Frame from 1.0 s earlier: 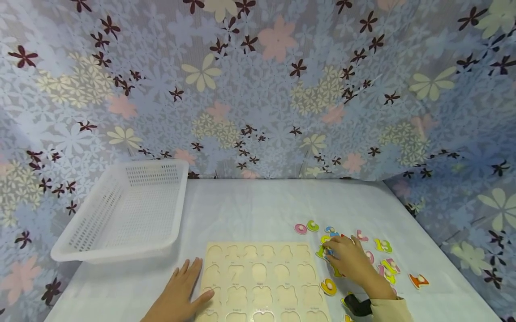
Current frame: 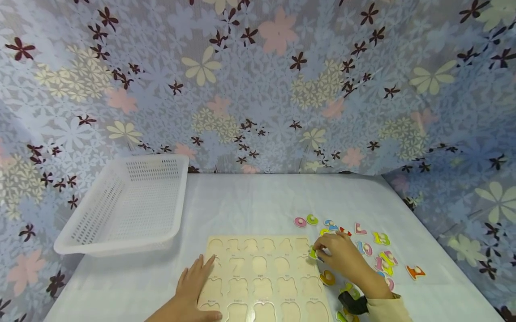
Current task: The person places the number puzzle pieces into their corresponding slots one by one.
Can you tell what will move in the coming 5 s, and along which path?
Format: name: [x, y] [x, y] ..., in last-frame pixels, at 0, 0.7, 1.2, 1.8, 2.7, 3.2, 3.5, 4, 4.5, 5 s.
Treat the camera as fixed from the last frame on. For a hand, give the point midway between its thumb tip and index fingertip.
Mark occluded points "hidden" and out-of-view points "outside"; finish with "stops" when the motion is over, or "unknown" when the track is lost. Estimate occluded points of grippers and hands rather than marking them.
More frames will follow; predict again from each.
green and blue number 12 piece: [316, 255] [233, 282] stops
green number 6 piece: [312, 220] [312, 220] [312, 220] [312, 220] [309, 218] [309, 217] [306, 222] [292, 255] [280, 263] [240, 263]
right hand: [320, 251] [241, 278] [242, 280] [240, 281] [315, 217] [315, 215] [312, 221] [299, 250] [286, 256] [247, 259]

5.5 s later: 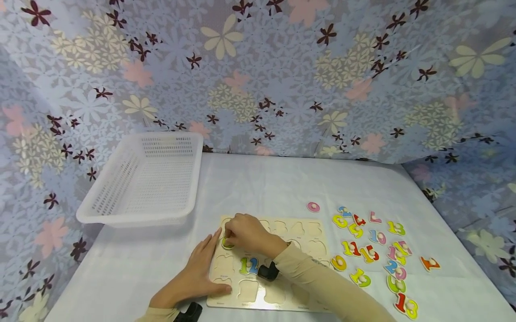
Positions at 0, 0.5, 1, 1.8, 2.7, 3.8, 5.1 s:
yellow number 8 piece: [339, 221] [339, 221] [339, 221] [339, 221] [341, 220] [270, 244] [271, 244]
right hand: [232, 241] [231, 243] [230, 243] [334, 214] [347, 219] [278, 242] [281, 239]

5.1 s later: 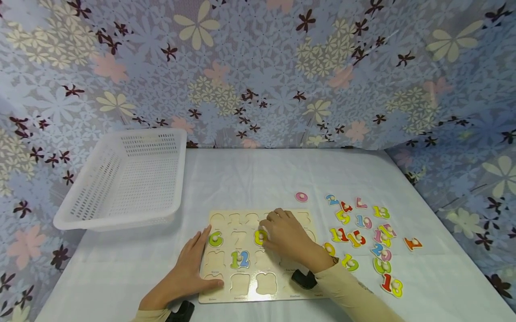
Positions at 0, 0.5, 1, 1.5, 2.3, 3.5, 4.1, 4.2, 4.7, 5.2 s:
yellow and red number 11 piece: [339, 235] [340, 235] [340, 236] [341, 236] [318, 243] [220, 259] [214, 262] stops
right hand: [270, 232] [328, 228] [347, 236] [345, 235] [325, 241] [232, 255] [223, 257] [223, 258] [229, 250] [336, 212]

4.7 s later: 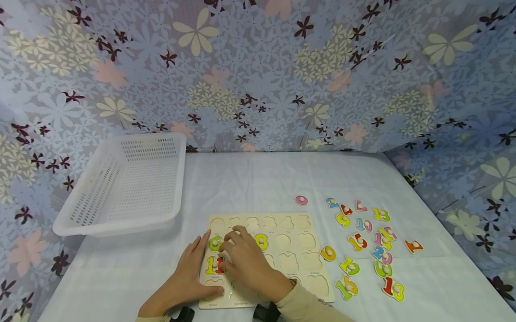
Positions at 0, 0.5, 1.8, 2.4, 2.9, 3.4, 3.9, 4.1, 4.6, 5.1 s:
yellow number 5 piece: [343, 221] [343, 221] [343, 219] [306, 215] [245, 232] [256, 226] [303, 221] stops
right hand: [229, 254] [335, 215] [351, 218] [314, 212] [256, 227] [267, 222] [315, 219] [312, 219] [310, 218] [311, 197]

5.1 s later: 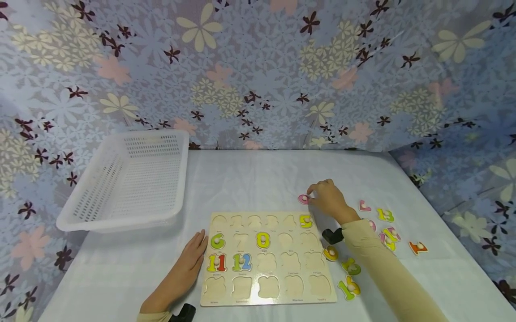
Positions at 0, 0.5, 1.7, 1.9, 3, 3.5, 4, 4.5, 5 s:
pink number 0 piece: [304, 199] [303, 198] [219, 222] stops
right hand: [314, 197] [309, 197] [227, 218] [227, 219] [226, 220] [226, 218] [299, 192] [358, 208] [355, 209]

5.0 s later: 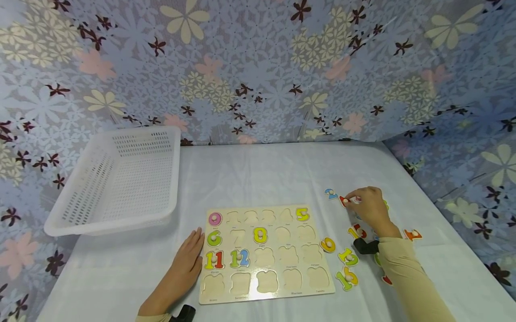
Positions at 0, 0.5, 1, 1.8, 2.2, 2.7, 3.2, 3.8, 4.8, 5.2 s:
red number 4 piece: [344, 201] [325, 202] [285, 217] [285, 216] [286, 216] [286, 216] [286, 216] [286, 216] hidden hidden
blue number 2 piece: [331, 194] [331, 194] [331, 194] [331, 194] [331, 194] [331, 194] [329, 192] [297, 207] [249, 215] [249, 216]
right hand: [351, 201] [332, 203] [293, 217] [292, 217] [315, 201] [339, 193] [335, 193] [303, 206] [256, 213] [256, 212]

